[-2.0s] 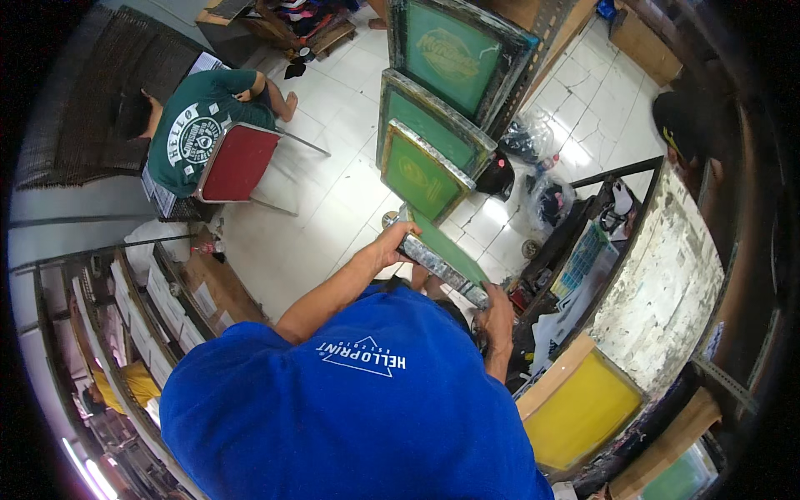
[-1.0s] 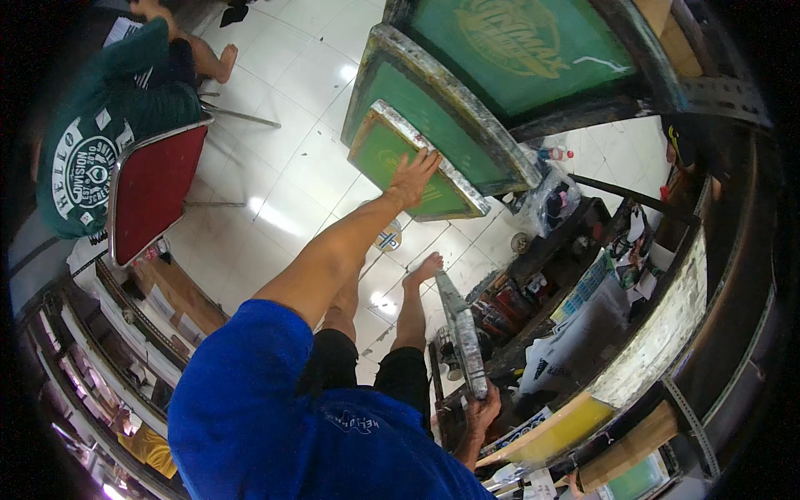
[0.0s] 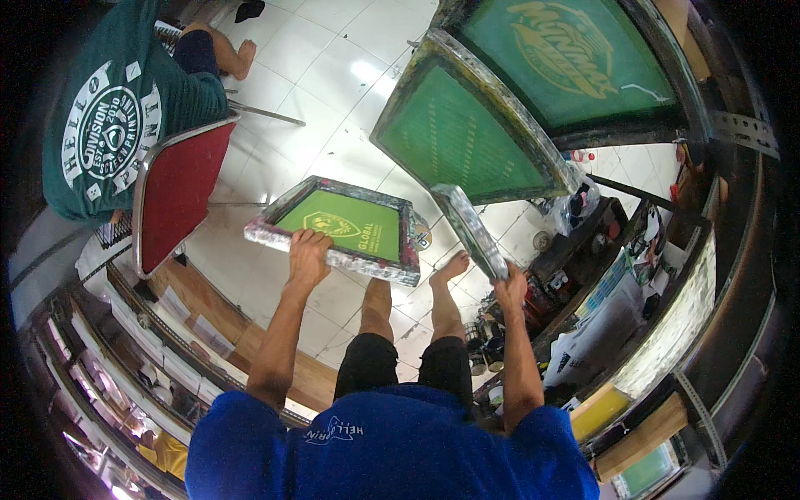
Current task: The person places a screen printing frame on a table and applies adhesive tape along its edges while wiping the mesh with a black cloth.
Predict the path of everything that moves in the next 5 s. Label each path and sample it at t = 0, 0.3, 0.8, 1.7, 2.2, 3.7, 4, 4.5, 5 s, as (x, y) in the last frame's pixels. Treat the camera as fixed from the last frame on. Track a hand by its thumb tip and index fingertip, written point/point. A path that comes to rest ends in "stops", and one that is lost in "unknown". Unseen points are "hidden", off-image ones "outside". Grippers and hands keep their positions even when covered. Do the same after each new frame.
green screen printing frame with GLOBAL logo: (341, 229) (321, 236) (347, 266) (488, 347) (650, 456) (626, 373) stops
small green screen frame with gray border: (471, 232) (435, 186) (434, 179) (551, 298) hidden hidden hidden hidden hidden
roll of clear adhesive tape: hidden hidden hidden (534, 463) (534, 463) (534, 463) (534, 463) (532, 461) (516, 458)
left hand: (322, 255)/(329, 247) (296, 274)/(301, 262) (317, 305)/(322, 292) (373, 333)/(398, 286) (686, 446)/(717, 362) (651, 313)/(661, 308) stops
right hand: (496, 280)/(504, 260) (471, 225)/(471, 205) (471, 210)/(473, 190) (533, 383)/(535, 371) outside/(637, 496) (601, 382)/(601, 390) (598, 385)/(596, 392) (530, 455)/(526, 465) (513, 450)/(510, 456)

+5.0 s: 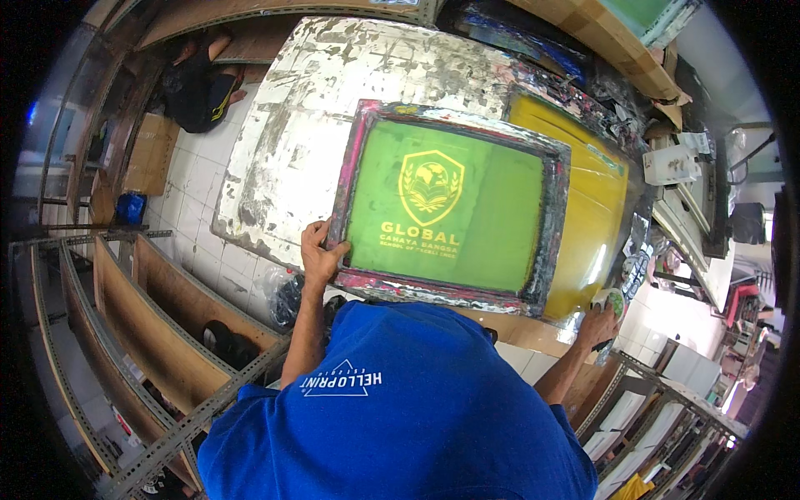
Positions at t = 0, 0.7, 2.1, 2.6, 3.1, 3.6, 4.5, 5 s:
roll of clear adhesive tape: (609, 304) (599, 279) (585, 285) (584, 286) (583, 285) (583, 285) (583, 286) (604, 270)
left hand: (346, 247)/(334, 219) (347, 249)/(331, 221) (344, 248)/(335, 221) (343, 248)/(334, 221) (340, 247)/(333, 221) (339, 230)/(335, 202) (344, 227)/(335, 203) (370, 200)/(361, 172)
right hand: (598, 305)/(609, 303) (608, 286)/(610, 280) (579, 289)/(588, 287) (567, 288)/(585, 285) (567, 287)/(585, 285) (567, 287)/(584, 285) (568, 287)/(584, 286) (586, 283)/(605, 275)

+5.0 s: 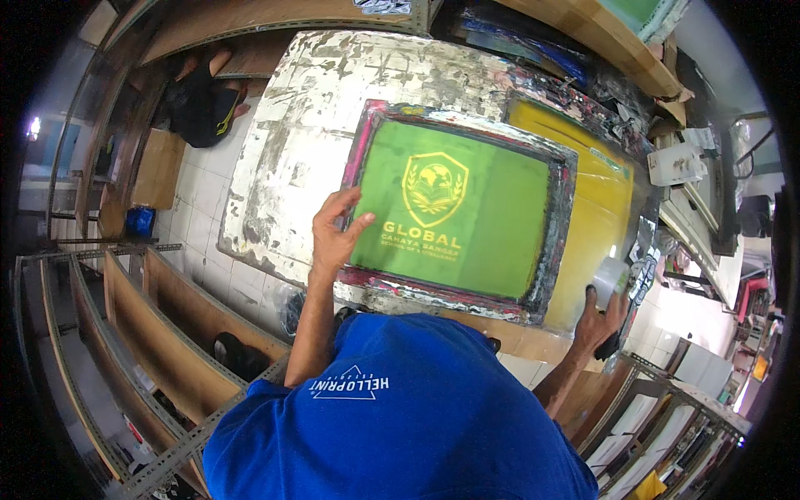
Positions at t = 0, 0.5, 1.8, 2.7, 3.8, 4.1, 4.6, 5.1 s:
roll of clear adhesive tape: (610, 279) (461, 263) (461, 261) (437, 237) (574, 266) (578, 264) (581, 280) (603, 417)
left hand: (370, 216)/(360, 189) (437, 261)/(438, 242) (439, 235)/(446, 232) (404, 225)/(395, 229) (333, 205)/(328, 210) (325, 203)/(319, 210) (200, 197)/(201, 198) (75, 270)/(78, 262)
right hand: (592, 293)/(611, 284) (451, 288)/(463, 254) (464, 265)/(463, 256) (450, 262)/(450, 231) (572, 267)/(582, 249) (572, 262)/(579, 249) (587, 292)/(591, 278) (566, 482)/outside

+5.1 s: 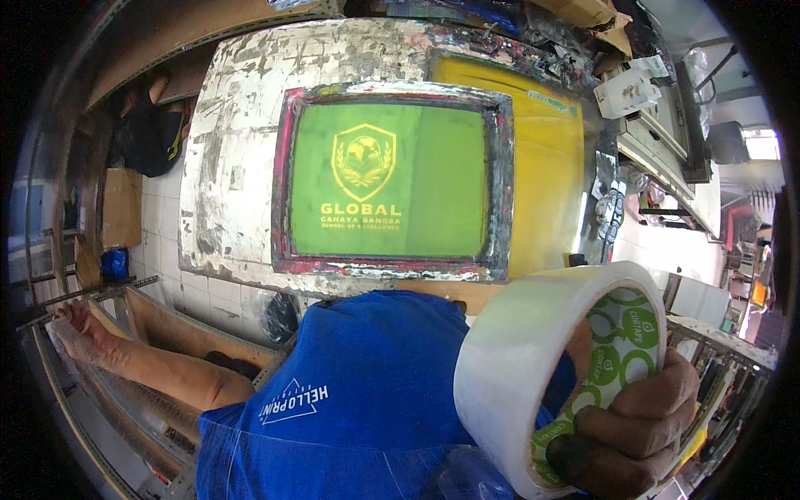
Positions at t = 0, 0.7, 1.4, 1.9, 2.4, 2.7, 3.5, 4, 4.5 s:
roll of clear adhesive tape: (562, 375) (559, 205) (560, 226) stops
black cloth: (576, 260) (576, 260) (576, 260) (576, 260) (576, 260) (576, 260) (576, 260) (576, 260) (583, 277)
strip of clear adhesive tape: hidden (242, 458) (228, 447) (345, 145) (392, 105) (391, 106) (392, 102) (391, 98) hidden
left hand: (58, 324)/(59, 315) (75, 338)/(76, 329) (69, 307)/(70, 298) (192, 175)/(189, 170) (296, 108)/(279, 91) (302, 113)/(284, 102) (305, 114)/(288, 104) (295, 113)/(279, 108) (289, 125)/(266, 114)
right hand: (522, 464)/(532, 495) (554, 198)/(560, 196) (368, 451)/(423, 477) (499, 138)/(508, 125) (496, 115)/(511, 102) (490, 116)/(509, 101) (484, 116)/(507, 98) (490, 118)/(522, 102) (577, 231)/(594, 228)

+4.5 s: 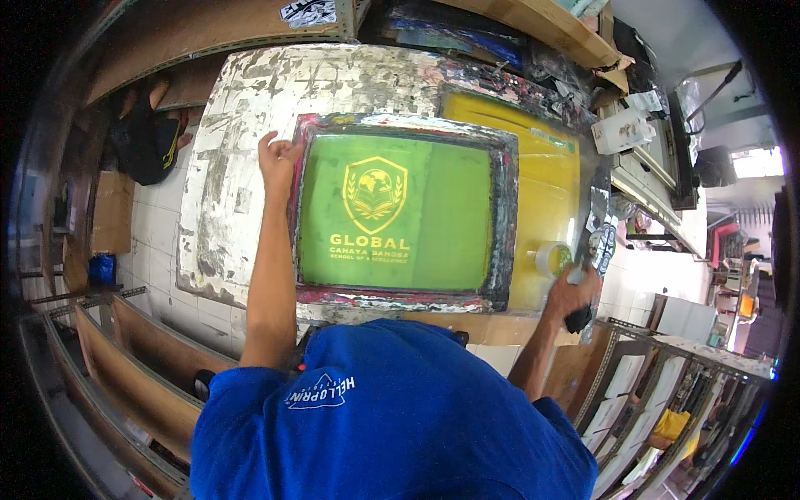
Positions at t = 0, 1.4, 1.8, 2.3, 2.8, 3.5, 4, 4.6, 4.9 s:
black cloth: (579, 309) (467, 147) (362, 139) (330, 134) (490, 168) (321, 156) (348, 152) (433, 148) (318, 152)
left hand: (301, 148)/(277, 133) (307, 194)/(291, 177) stops
right hand: (573, 265)/(588, 262) (468, 156)/(476, 144) (367, 156)/(365, 137) (331, 151)/(334, 140) (489, 161)/(495, 156) (327, 143)/(334, 137) (370, 146)/(372, 132) (444, 147)/(452, 148) (335, 153)/(340, 149)

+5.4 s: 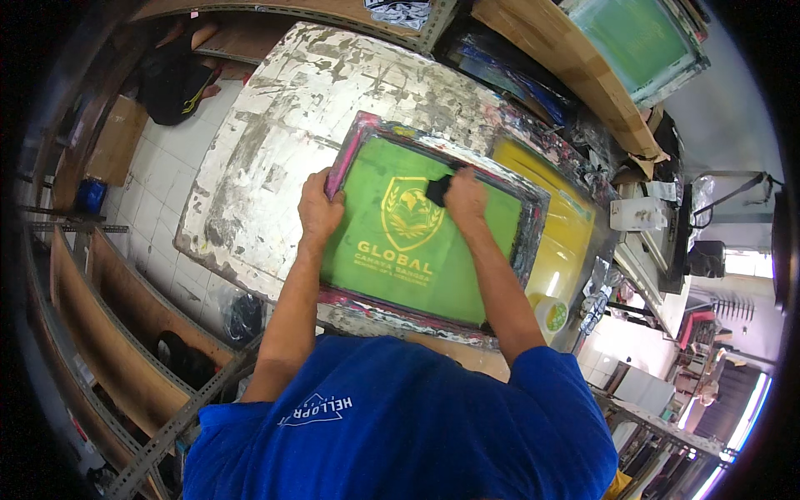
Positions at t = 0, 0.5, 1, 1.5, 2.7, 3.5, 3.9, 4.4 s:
roll of clear adhesive tape: (551, 315) (551, 315) (551, 315) (551, 315) (457, 280) (426, 275) (462, 301) (521, 340)
black cloth: (442, 189) (503, 206) (547, 303) (541, 348) (550, 367) stops
left hand: (340, 195)/(332, 170) (339, 194)/(329, 171) (338, 191)/(327, 169) (329, 257)/(311, 212) (409, 268)/(418, 242) (384, 255)/(377, 254) (328, 250)/(320, 255) (302, 263)/(294, 270)
right hand: (456, 183)/(463, 178) (511, 202)/(517, 203) (562, 293)/(560, 288) (551, 349)/(565, 348) (468, 303)/(475, 282) (438, 298)/(445, 268) (471, 322)/(480, 294) (509, 339)/(522, 324)

